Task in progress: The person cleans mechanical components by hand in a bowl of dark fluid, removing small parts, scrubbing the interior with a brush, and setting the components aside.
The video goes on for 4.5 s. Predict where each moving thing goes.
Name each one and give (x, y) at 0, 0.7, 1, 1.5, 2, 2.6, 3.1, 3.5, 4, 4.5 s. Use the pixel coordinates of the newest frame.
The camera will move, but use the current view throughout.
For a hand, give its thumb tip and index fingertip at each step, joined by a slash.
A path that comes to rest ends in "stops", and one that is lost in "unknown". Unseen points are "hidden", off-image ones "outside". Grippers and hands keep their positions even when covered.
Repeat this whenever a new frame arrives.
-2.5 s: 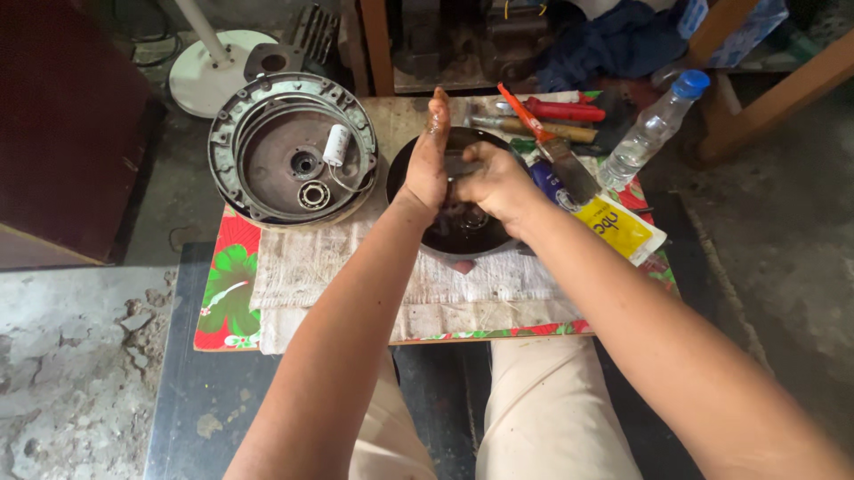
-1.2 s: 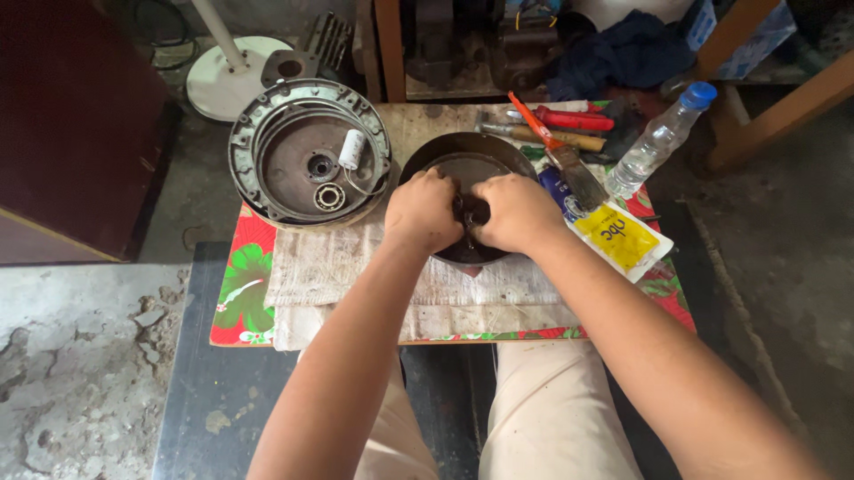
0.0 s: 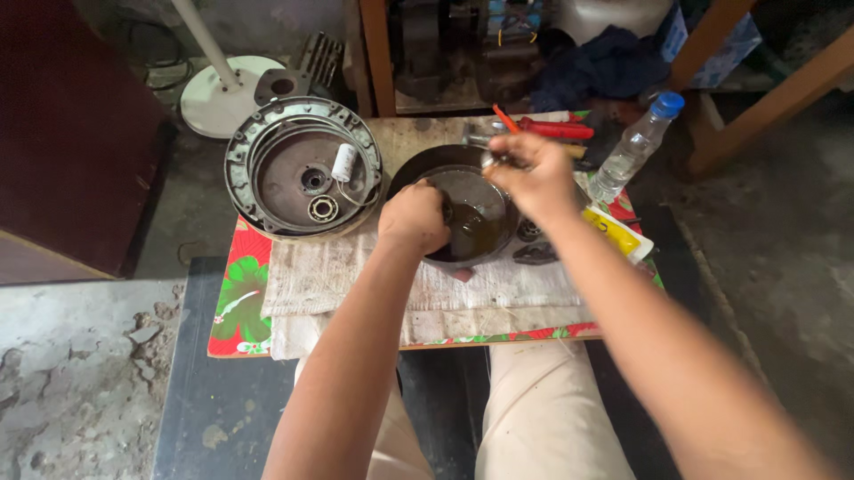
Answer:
steel ball bearing: (491, 163) (532, 219) (532, 219) (532, 219) hidden hidden hidden hidden hidden hidden
steel ball bearing: (323, 208) (323, 208) (323, 208) (317, 205) (425, 165) (461, 221) (463, 215) (461, 217) (469, 225) (464, 214)
right hand: (483, 171)/(488, 148) (527, 202)/(522, 159) (374, 192)/(338, 190) (333, 210)/(309, 188) (425, 166)/(430, 167) (469, 236)/(458, 209) (471, 236)/(464, 213) (470, 227)/(463, 195) (470, 246)/(464, 230) (472, 229)/(463, 197)

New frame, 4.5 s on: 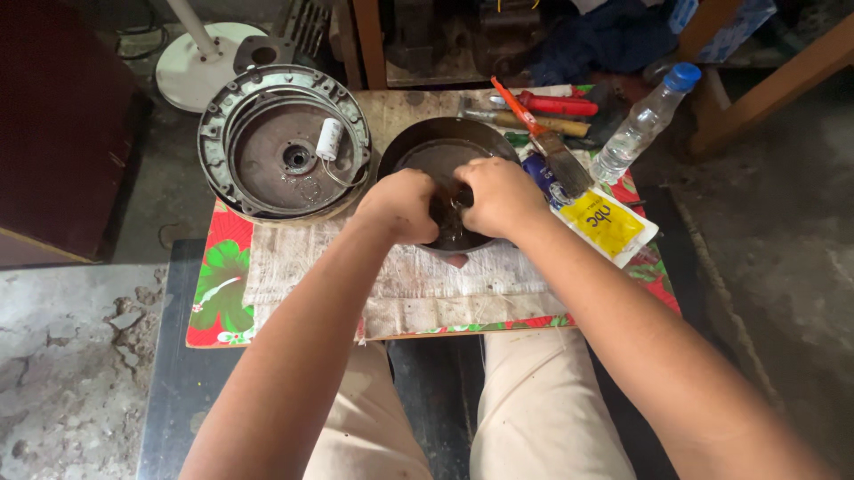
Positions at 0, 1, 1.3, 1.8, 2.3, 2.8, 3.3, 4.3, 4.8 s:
left hand: (428, 228)/(435, 211) (435, 224)/(432, 206) (438, 221)/(441, 201) (433, 226)/(438, 203) (438, 216)/(426, 186) (441, 216)/(425, 194) (439, 212)/(434, 181) stops
right hand: (470, 214)/(461, 180) (475, 217)/(467, 200) (477, 220)/(463, 202) (471, 224)/(462, 190) (470, 230)/(461, 196) (463, 228)/(467, 199) (458, 227)/(459, 192) (460, 228)/(467, 204) (455, 231)/(458, 205)

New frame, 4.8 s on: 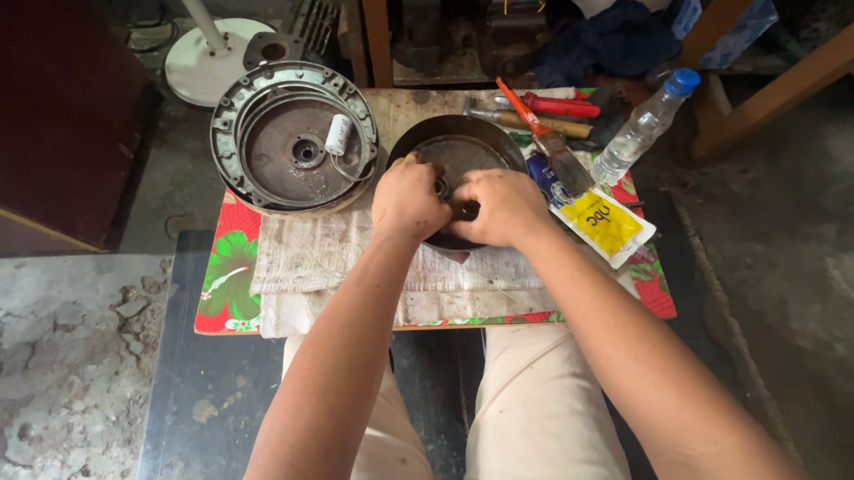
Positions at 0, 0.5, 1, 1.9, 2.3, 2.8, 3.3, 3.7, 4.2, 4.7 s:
right hand: (457, 227)/(461, 201) (467, 216)/(460, 190) (465, 223)/(463, 205) (466, 214)/(463, 204) (464, 224)/(462, 212) (465, 218)/(465, 207) (470, 212)/(470, 202) (470, 223)/(467, 211) (473, 219)/(468, 207) (475, 210)/(470, 200)

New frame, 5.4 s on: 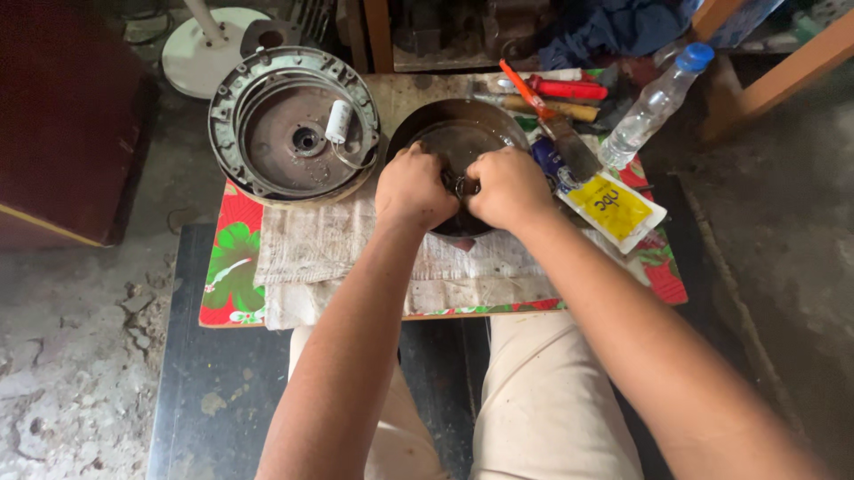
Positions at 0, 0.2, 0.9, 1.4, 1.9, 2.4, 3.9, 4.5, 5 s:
steel ball bearing: (467, 187) (473, 190) (472, 192) (473, 195) (469, 185) (468, 189) (497, 116) (551, 180) hidden
steel ball bearing: (448, 179) (450, 177) (451, 176) (453, 179) hidden hidden hidden hidden (467, 181)
left hand: (448, 195)/(440, 174) (451, 195)/(441, 173) (448, 197)/(442, 175) (449, 197)/(442, 175) (448, 197)/(437, 175) (448, 199)/(442, 175) (442, 81)/(450, 80) (440, 188)/(440, 181) (446, 194)/(452, 181)
right hand: (477, 195)/(473, 184) (477, 208)/(472, 196) (464, 210)/(462, 177) (475, 210)/(468, 188) (474, 203)/(467, 169) (472, 209)/(470, 185) (496, 111)/(520, 86) (548, 179)/(546, 164) (477, 197)/(473, 171)

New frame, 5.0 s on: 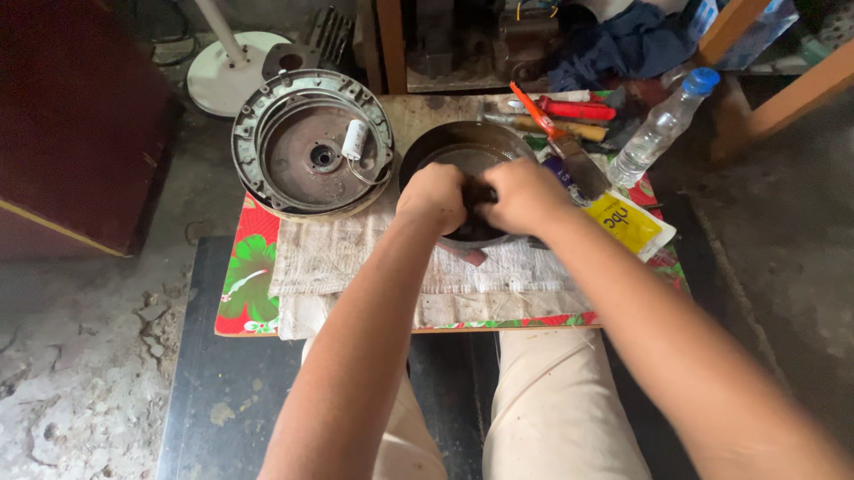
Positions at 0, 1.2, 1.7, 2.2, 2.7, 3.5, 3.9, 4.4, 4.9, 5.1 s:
steel ball bearing: (472, 196) (465, 200) (467, 199) (466, 202) (467, 203) (471, 176) stops
left hand: (452, 208)/(458, 195) (445, 209)/(446, 181) (447, 208)/(446, 180) (448, 208)/(448, 181) (446, 208)/(445, 191) (447, 194)/(450, 172) (455, 190)/(466, 146) (473, 199)/(472, 157) (469, 199)/(473, 158) (468, 193)/(469, 157)
right hand: (483, 211)/(478, 186) (477, 214)/(472, 177) (475, 216)/(476, 186) (472, 224)/(472, 198) (472, 217)/(468, 198) (471, 183)/(481, 172) (473, 174)/(481, 170) stops

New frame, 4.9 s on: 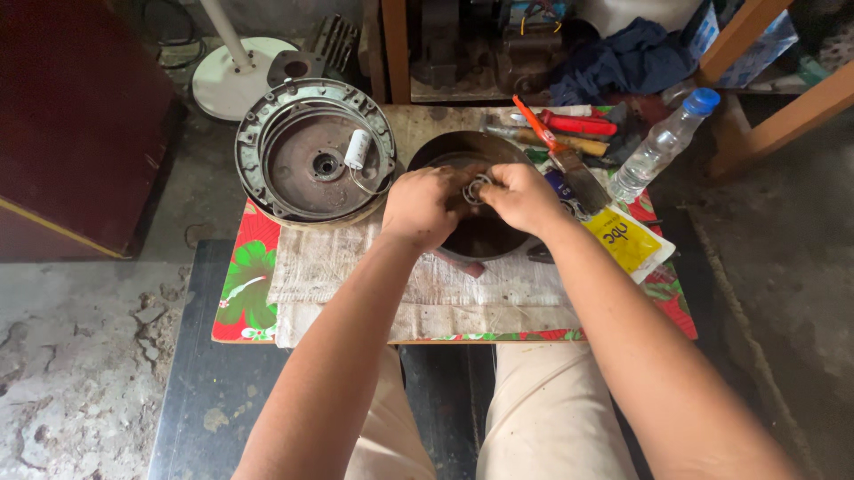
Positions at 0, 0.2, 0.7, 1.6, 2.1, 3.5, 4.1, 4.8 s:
steel ball bearing: (478, 189) (475, 184) (476, 200) (465, 206) (462, 209) (460, 196) stops
left hand: (472, 210)/(477, 170) (471, 204)/(473, 169) (459, 216)/(469, 172) (445, 214)/(460, 185) (450, 216)/(453, 202) (444, 196)/(455, 177) stops
right hand: (478, 187)/(478, 190) (480, 185)/(481, 188) (470, 213)/(482, 201) (473, 232)/(461, 204) (465, 233)/(461, 220) (462, 208)/(480, 218) stops

